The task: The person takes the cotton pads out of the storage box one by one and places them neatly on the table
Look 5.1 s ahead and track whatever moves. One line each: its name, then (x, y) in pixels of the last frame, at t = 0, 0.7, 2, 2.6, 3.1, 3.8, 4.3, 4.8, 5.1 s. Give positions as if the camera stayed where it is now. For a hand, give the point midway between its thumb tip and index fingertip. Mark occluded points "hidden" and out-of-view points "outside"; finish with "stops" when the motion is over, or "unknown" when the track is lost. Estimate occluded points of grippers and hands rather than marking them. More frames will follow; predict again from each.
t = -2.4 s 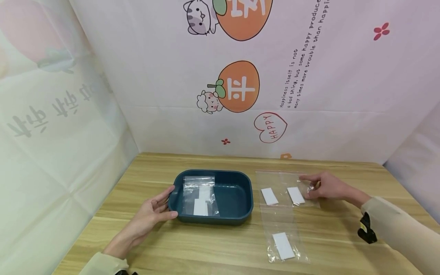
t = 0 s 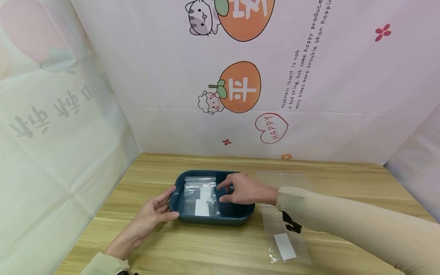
clear zip bag with white cotton pad: (201, 197) (201, 197) (202, 197) (198, 197) (202, 193) (225, 188) (248, 183) (274, 194) (292, 204)
right hand: (223, 196) (212, 194) (212, 188) (203, 194) (208, 190) (228, 182) (255, 177) (280, 187) (299, 195)

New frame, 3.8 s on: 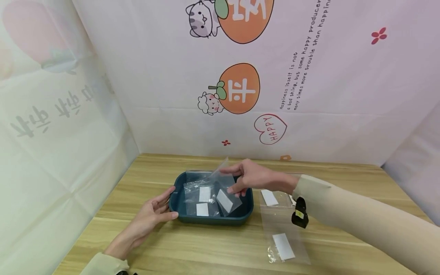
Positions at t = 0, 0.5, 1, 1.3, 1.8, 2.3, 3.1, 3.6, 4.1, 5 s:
clear zip bag with white cotton pad: (224, 188) (248, 183) (273, 194) (291, 204) (312, 223) (316, 233) (321, 239) (320, 238) (315, 238) (316, 244)
right hand: (227, 182) (254, 177) (279, 187) (297, 195) (317, 211) (322, 221) (327, 231) stops

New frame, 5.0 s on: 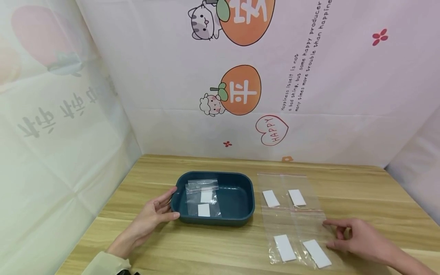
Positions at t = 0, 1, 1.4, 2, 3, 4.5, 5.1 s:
clear zip bag with white cotton pad: (203, 199) (203, 199) (203, 199) (204, 200) (205, 201) (207, 198) (222, 193)
right hand: (330, 233) (244, 190) (221, 193) (216, 199) (217, 198) (209, 193) (222, 182)

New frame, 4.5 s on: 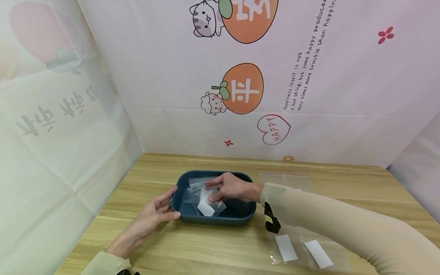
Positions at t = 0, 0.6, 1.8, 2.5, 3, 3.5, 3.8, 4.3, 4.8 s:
clear zip bag with white cotton pad: (208, 197) (223, 193) (316, 186) (330, 190) (332, 194) (331, 194) (332, 195) (325, 192) (325, 192)
right hand: (210, 193) (223, 181) (322, 173) (335, 180) (335, 187) (335, 191) (336, 190) (331, 186) (274, 186)

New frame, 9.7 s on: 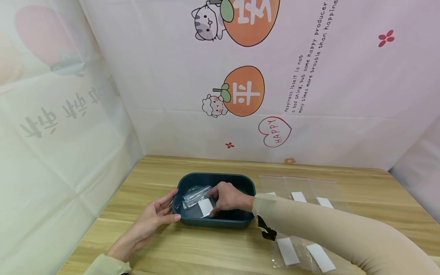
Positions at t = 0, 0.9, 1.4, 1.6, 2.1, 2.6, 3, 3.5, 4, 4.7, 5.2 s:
clear zip bag with white cotton pad: (199, 202) (199, 202) (199, 202) (199, 203) (197, 200) (199, 201) (199, 201) (201, 199) (201, 198) (211, 189) (237, 182)
right hand: (212, 206) (212, 208) (212, 205) (213, 205) (211, 200) (207, 197) (210, 200) (212, 197) (208, 202) (218, 187) (244, 179)

